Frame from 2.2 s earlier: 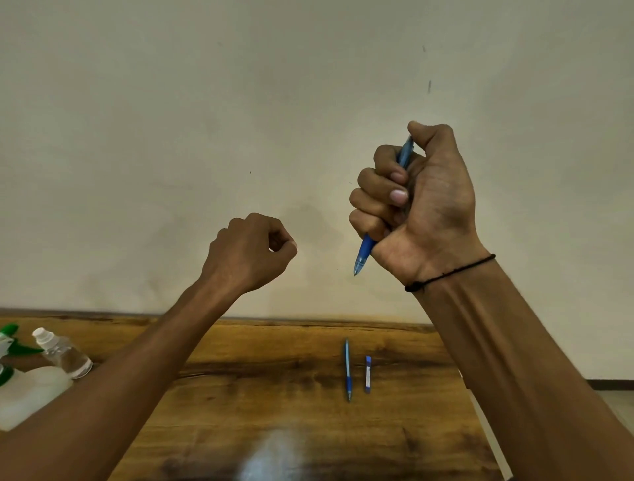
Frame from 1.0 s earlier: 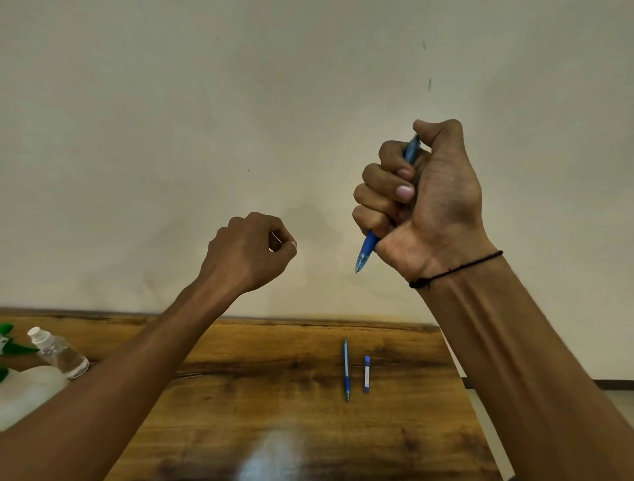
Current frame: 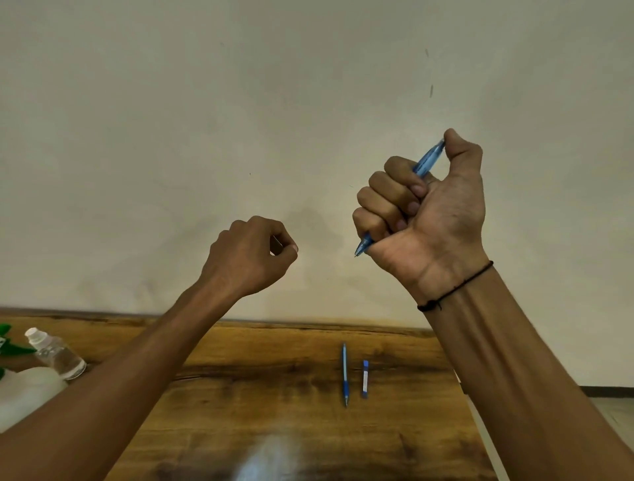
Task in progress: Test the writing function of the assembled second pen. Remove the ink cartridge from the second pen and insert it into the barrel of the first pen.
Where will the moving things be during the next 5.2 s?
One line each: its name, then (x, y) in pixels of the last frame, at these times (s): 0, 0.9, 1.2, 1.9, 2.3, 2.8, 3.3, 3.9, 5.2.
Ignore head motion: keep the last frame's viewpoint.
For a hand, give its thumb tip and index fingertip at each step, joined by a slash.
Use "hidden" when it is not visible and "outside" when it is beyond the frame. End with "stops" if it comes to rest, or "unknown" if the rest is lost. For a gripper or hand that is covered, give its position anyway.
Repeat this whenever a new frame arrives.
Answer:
blue mechanical pencil: (400, 197) (399, 199) (398, 200) (397, 200) (398, 200) (395, 201) (393, 202) (347, 257) (313, 366)
left hand: (291, 246)/(292, 251) (291, 247)/(291, 252) (291, 247)/(292, 251) (294, 247)/(294, 251) (295, 247)/(295, 251) (295, 248)/(295, 252) (298, 248)/(297, 253) (336, 259)/(336, 269) (310, 314)/(298, 311)
right hand: (443, 135)/(423, 196) (439, 134)/(423, 195) (438, 135)/(422, 195) (437, 138)/(421, 196) (439, 138)/(422, 195) (439, 136)/(420, 193) (435, 140)/(416, 194) (354, 223)/(331, 236) (308, 356)/(320, 347)

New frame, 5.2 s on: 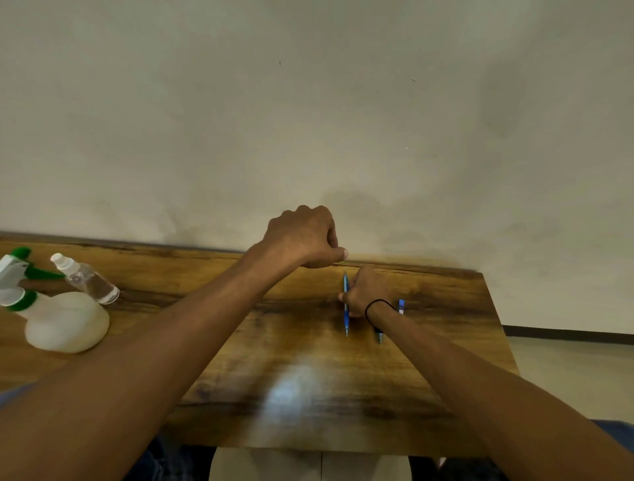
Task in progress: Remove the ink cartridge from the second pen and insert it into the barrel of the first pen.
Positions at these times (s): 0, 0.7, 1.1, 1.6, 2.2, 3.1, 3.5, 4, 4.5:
blue mechanical pencil: (380, 335) (379, 318) (367, 303) (372, 256) (384, 286) (325, 314) (324, 319) (351, 328) (351, 328)
clear pencil lead case: (401, 310) (401, 310) (401, 310) (401, 310) (401, 310) (401, 310) (401, 310) (399, 309) (365, 283)
blue lead case cap: (401, 303) (401, 303) (401, 303) (401, 303) (401, 303) hidden hidden (396, 294) (364, 272)
small translucent pencil end cap: hidden hidden (369, 269) (361, 217) (371, 240) hidden hidden hidden hidden
left hand: (347, 250)/(332, 246) (348, 253)/(334, 249) (348, 254)/(335, 251) (359, 238)/(351, 234) (362, 256)/(352, 251) (316, 292)/(311, 295) (315, 290)/(309, 296) (309, 278)/(306, 278) (359, 266)/(356, 267)
right hand: (339, 293)/(352, 285) (370, 296)/(383, 295) (361, 285)/(376, 289) (351, 247)/(361, 251) (378, 215)/(379, 222) (368, 300)/(364, 294) (382, 287)/(394, 281) (402, 297)/(408, 295) (356, 278)/(370, 283)

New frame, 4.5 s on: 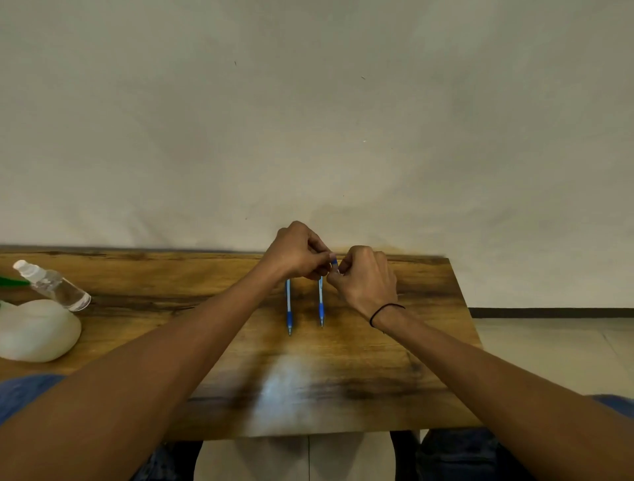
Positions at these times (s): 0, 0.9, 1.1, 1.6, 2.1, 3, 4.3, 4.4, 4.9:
clear pencil lead case: (335, 270) (362, 265) (364, 265) (352, 245) (334, 236) (336, 231) (344, 225) (347, 220) (351, 210)
blue lead case cap: (333, 260) (343, 311) stops
left hand: (331, 256)/(328, 256) (338, 305)/(334, 309) (337, 304)/(333, 310) (274, 213)/(329, 217) (259, 201)/(327, 198) (257, 197)/(324, 192) (255, 190)/(319, 188) stops
right hand: (329, 268)/(342, 271) (356, 263)/(365, 270) (356, 259)/(365, 266) (340, 240)/(346, 236) (324, 235)/(328, 228) (345, 233)/(327, 225) (343, 228)/(335, 223) (345, 224)/(338, 218) (347, 216)/(352, 206)

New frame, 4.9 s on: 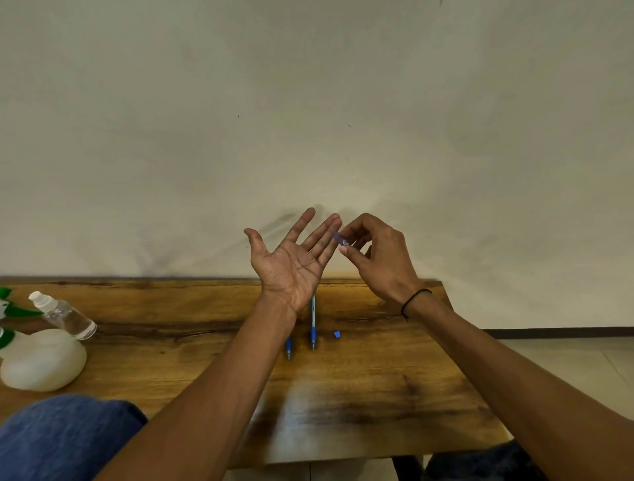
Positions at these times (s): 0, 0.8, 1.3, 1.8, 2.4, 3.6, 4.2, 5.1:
clear pencil lead case: (342, 241) (352, 264) (340, 244) (332, 239) (323, 229) (319, 227) (321, 228) (329, 236)
blue lead case cap: (337, 334) (337, 334) (337, 334) (337, 334) (337, 334) hidden hidden (335, 219)
thin pencil lead: (305, 265) (304, 287) hidden hidden hidden hidden hidden hidden
left hand: (252, 222)/(313, 217) (301, 242)/(324, 241) (342, 266)/(348, 252) (334, 255)/(341, 247) (326, 244)/(338, 240) (321, 245)/(333, 240) (324, 246)/(335, 241) (328, 252)/(339, 247)
right hand: (340, 245)/(344, 236) (351, 261)/(358, 254) (338, 238)/(349, 234) (330, 237)/(338, 233) (361, 219)/(365, 231) (340, 330)/(345, 317) (361, 261)/(368, 265) (340, 216)/(335, 214)

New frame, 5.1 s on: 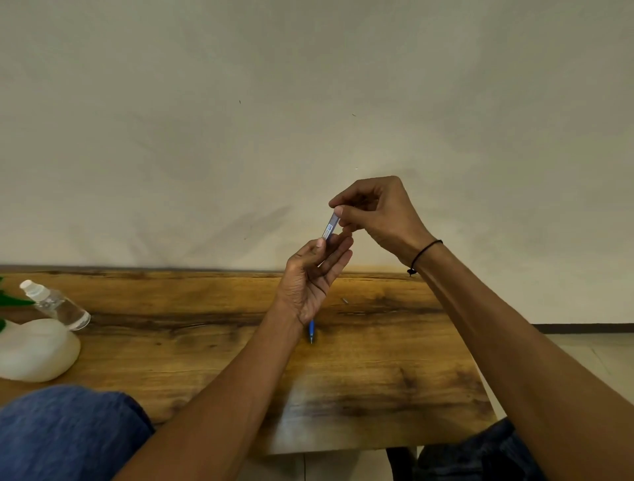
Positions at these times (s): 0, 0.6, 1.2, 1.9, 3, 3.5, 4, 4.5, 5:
clear pencil lead case: (330, 228) (331, 230) (331, 233) (365, 278) hidden hidden (359, 301) stops
blue lead case cap: (337, 210) (339, 216) (340, 220) hidden (371, 312) stops
thin pencil lead: hidden hidden hidden (308, 283) hidden hidden hidden (327, 244) (323, 249)
left hand: (328, 244)/(339, 240) (329, 246)/(340, 240) (329, 246)/(342, 239) (311, 236)/(336, 238) (277, 228)/(328, 236) (273, 228)/(328, 233) (268, 231)/(324, 235) (284, 284)/(274, 293) (288, 300)/(275, 301)
right hand: (341, 208)/(337, 206) (341, 217)/(340, 215) (340, 225)/(337, 218) (370, 276)/(376, 275) (321, 261)/(319, 251) (304, 271)/(302, 271) (309, 255)/(310, 253) (329, 231)/(329, 234) (327, 237)/(325, 239)

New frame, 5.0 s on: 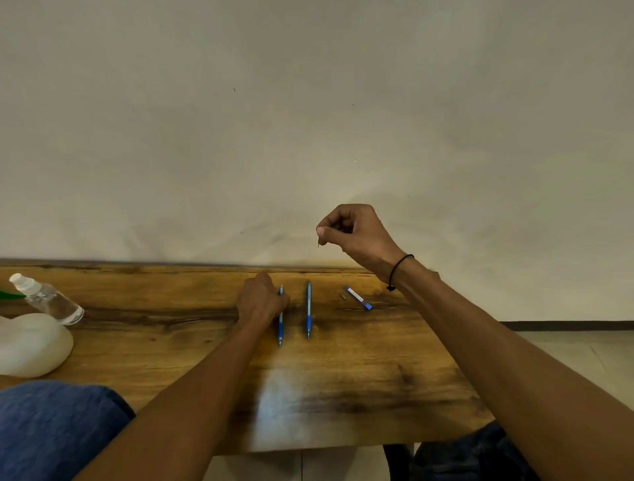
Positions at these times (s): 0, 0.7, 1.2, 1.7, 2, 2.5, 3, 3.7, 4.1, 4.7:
blue mechanical pencil: (280, 316) (297, 271) stops
small translucent pencil end cap: (343, 296) (343, 296) hidden hidden hidden hidden hidden (318, 267) (294, 264) hidden
thin pencil lead: (319, 243) (311, 246) (296, 260) (295, 260) hidden hidden hidden hidden hidden hidden
left hand: (285, 295)/(271, 296) (299, 272)/(295, 266) (297, 271)/(294, 265) (296, 271)/(291, 264) (295, 271)/(290, 264) (294, 272)/(290, 265) (297, 273)/(293, 269) (296, 273)/(293, 267) (297, 272)/(291, 266) (300, 270)/(293, 264)
right hand: (323, 230)/(321, 232) (314, 236)/(316, 237) (299, 249)/(299, 250) (299, 252)/(298, 251) (299, 253)/(298, 253) (312, 253)/(309, 250) (350, 286)/(342, 284) (323, 267)/(321, 266) (301, 257)/(294, 260) (302, 260)/(294, 264)

